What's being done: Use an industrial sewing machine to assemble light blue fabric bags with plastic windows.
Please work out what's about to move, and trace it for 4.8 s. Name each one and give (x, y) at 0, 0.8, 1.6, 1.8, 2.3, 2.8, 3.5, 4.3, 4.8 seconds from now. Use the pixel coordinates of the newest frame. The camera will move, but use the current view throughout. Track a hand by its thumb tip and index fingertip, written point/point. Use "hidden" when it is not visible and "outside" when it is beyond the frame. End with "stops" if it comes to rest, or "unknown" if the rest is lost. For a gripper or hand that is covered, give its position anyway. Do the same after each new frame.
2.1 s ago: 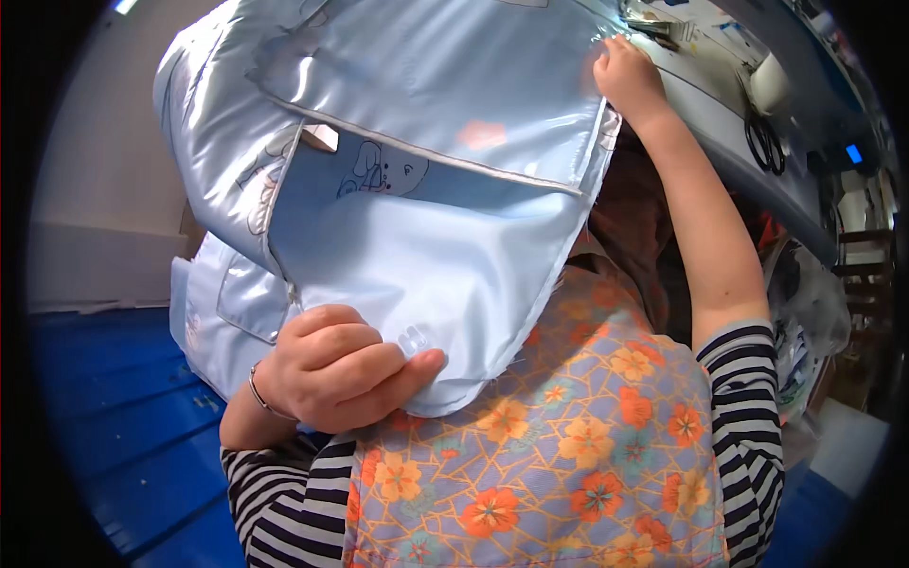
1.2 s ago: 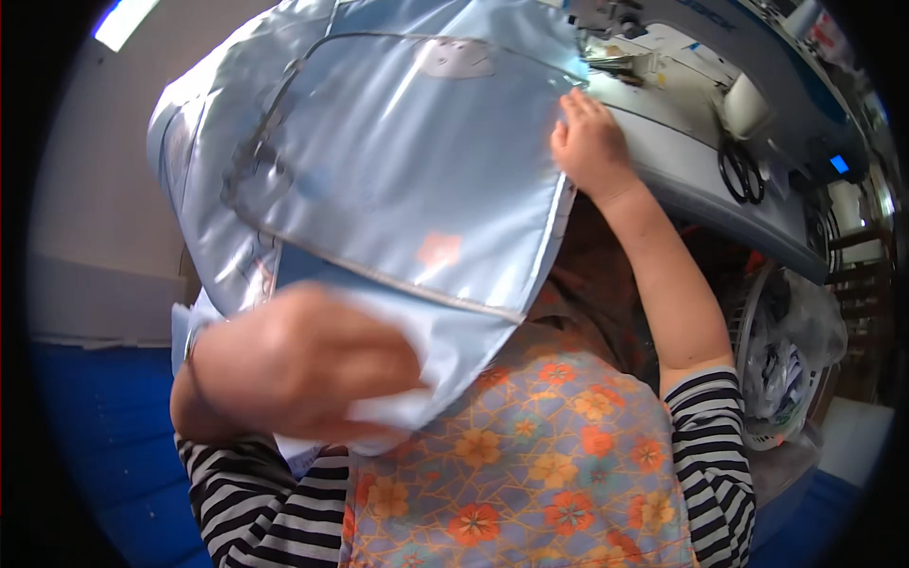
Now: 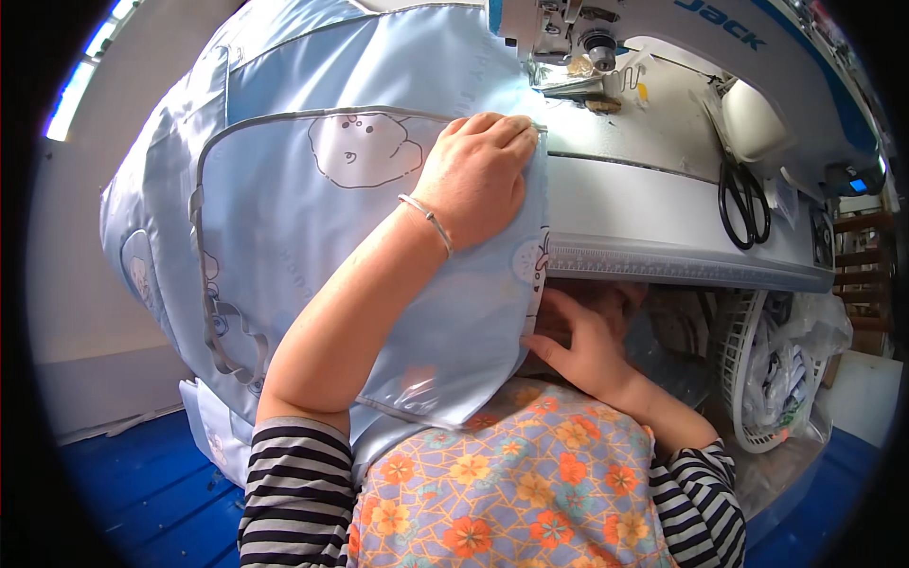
light blue fabric bag with plastic window: (327, 227) (324, 241) (327, 216) (332, 208) (337, 198) (309, 210) (279, 205) (352, 198) (352, 198)
gray fabric strap: hidden hidden hidden hidden hidden hidden hidden (768, 307) (737, 320)
left hand: (509, 165)/(533, 133) (536, 148)/(538, 125) (533, 153)/(534, 126) (532, 154)/(534, 121) (534, 129)/(530, 106) (181, 359)/(190, 349) (171, 291)/(162, 277) unknown
right hand: (538, 337)/(530, 302) (532, 335)/(513, 320) (555, 126)/(537, 106) (551, 128)/(534, 106) (574, 139)/(559, 121) (558, 274)/(528, 254) (517, 277)/(512, 243) (767, 305)/(769, 303) (749, 363)/(749, 347)

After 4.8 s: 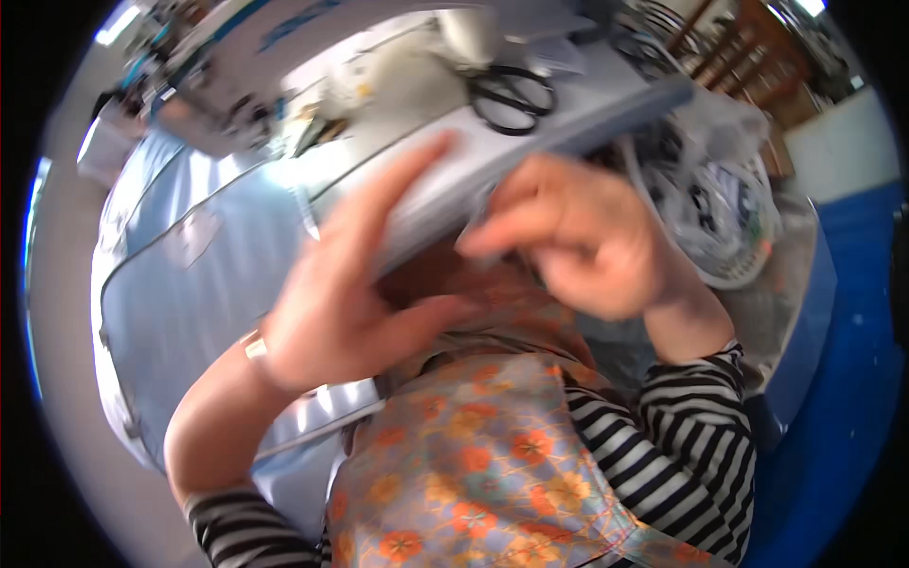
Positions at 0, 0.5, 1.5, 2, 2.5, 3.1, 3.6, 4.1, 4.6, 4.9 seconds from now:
light blue fabric bag with plastic window: (213, 298) (213, 298) (203, 322) (198, 318) (200, 311) (191, 296) (188, 298) (189, 296) (202, 315) (201, 330)
gray fabric strap: (483, 213) (240, 186) (240, 185) (229, 191) (230, 186) (225, 180) (221, 191) hidden hidden hidden
left hand: (421, 285)/(426, 154) (209, 218)/(209, 210) (294, 179)/(303, 161) (299, 183)/(302, 160) (287, 180)/(291, 161) (286, 181)/(290, 165) (304, 210)/(292, 194) (304, 227)/(296, 199) (322, 250)/(318, 208) (310, 251)/(302, 211)
right hand: (556, 235)/(509, 227) (311, 164)/(309, 158) (324, 152)/(301, 150) (330, 167)/(309, 160) (371, 365)/(342, 352) (375, 323)/(369, 318) (364, 290)/(341, 279) (360, 257)/(335, 252) (371, 268)/(340, 265) (365, 269)/(334, 266)

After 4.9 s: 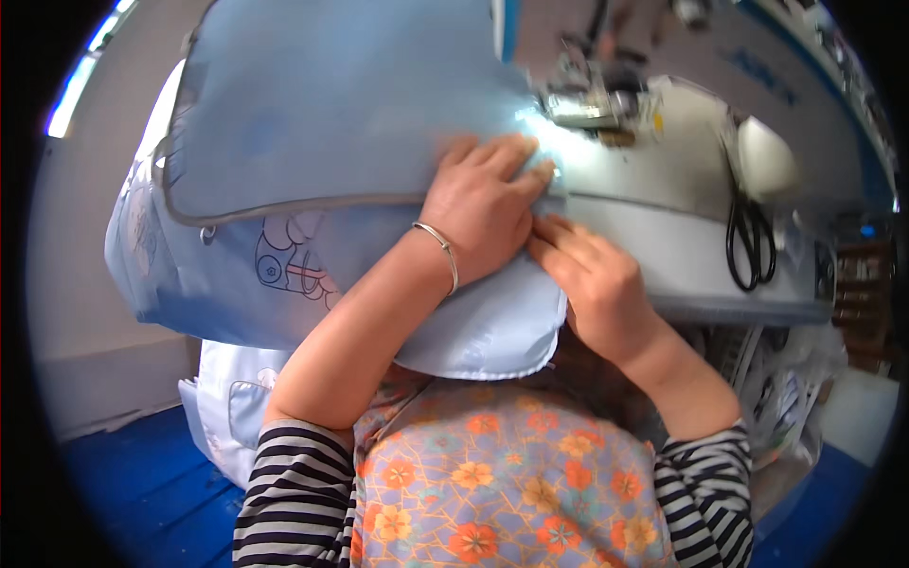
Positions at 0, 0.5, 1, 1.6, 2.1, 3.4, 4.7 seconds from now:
light blue fabric bag with plastic window: (334, 163) (298, 162) (299, 176) (296, 185) (328, 178) (349, 147) (352, 163)
gray fabric strap: hidden outside (476, 52) (499, 48) (530, 97) hidden hidden
left hand: (518, 203)/(547, 164) outside (466, 110)/(480, 96) (527, 172)/(556, 138) (539, 153)/(539, 143) (505, 164)/(536, 142) (526, 176)/(546, 155)
right hand: (561, 271)/(538, 241) (564, 281)/(547, 248) (593, 257)/(563, 231) (535, 151)/(527, 149) (567, 148)/(571, 155) (543, 276)/(520, 256) (570, 245)/(547, 222)

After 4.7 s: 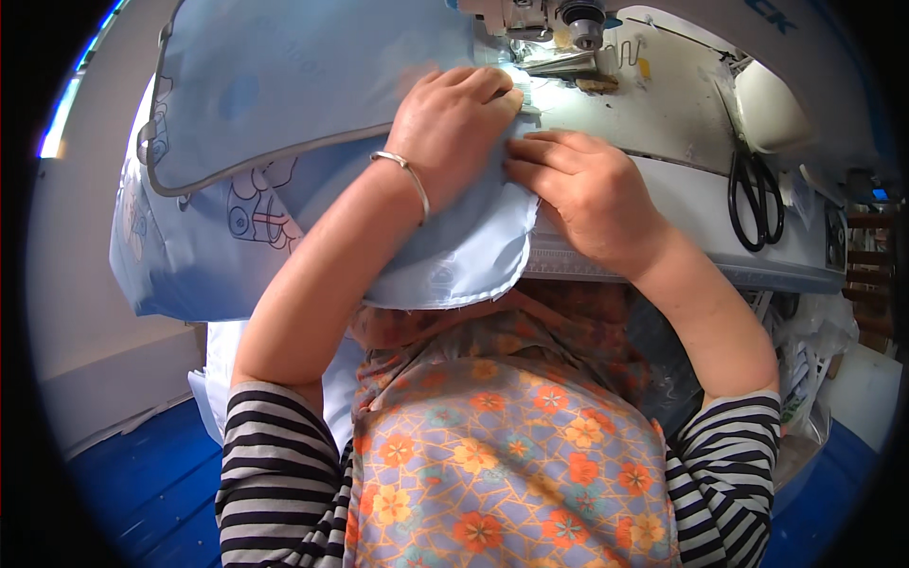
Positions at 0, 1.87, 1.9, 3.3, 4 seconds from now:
light blue fabric bag with plastic window: (313, 128) (308, 121) (304, 124) (278, 157) (266, 151)
left hand: (495, 122)/(516, 99) (457, 229)/(474, 170) (437, 254)/(457, 191) (389, 210)/(399, 164) (498, 165)/(500, 152)
right hand: (547, 191)/(518, 167) (559, 126)/(529, 104) (558, 134)/(526, 113) (519, 144)/(495, 104) (534, 130)/(517, 103)

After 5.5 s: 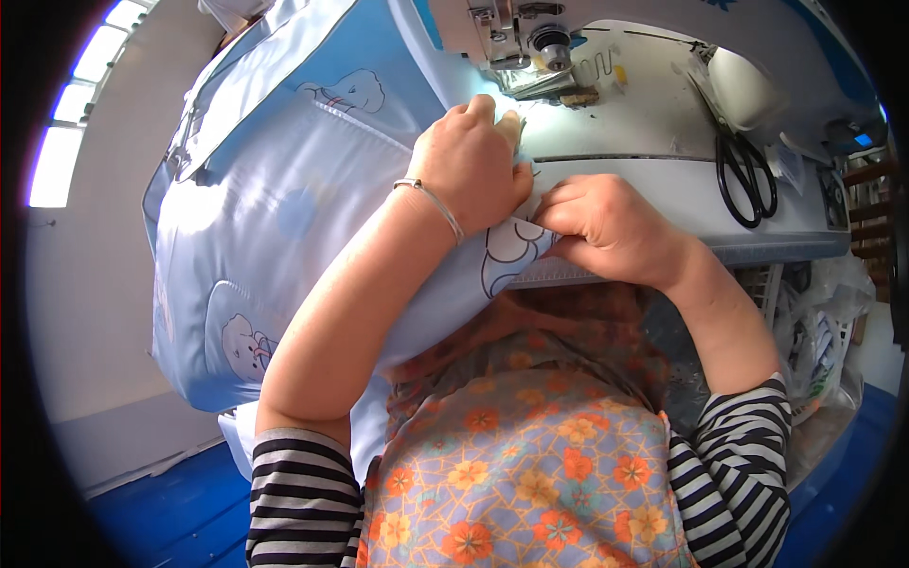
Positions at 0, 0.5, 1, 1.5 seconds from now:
light blue fabric bag with plastic window: (313, 199) (331, 170) (331, 170) (341, 194)
left hand: (520, 166)/(501, 136) (517, 184)/(518, 140) (477, 152)/(493, 130) (460, 134)/(440, 133)
right hand: (560, 248)/(547, 232) (576, 202)/(556, 184) (566, 189)/(540, 176) (558, 182)/(530, 170)

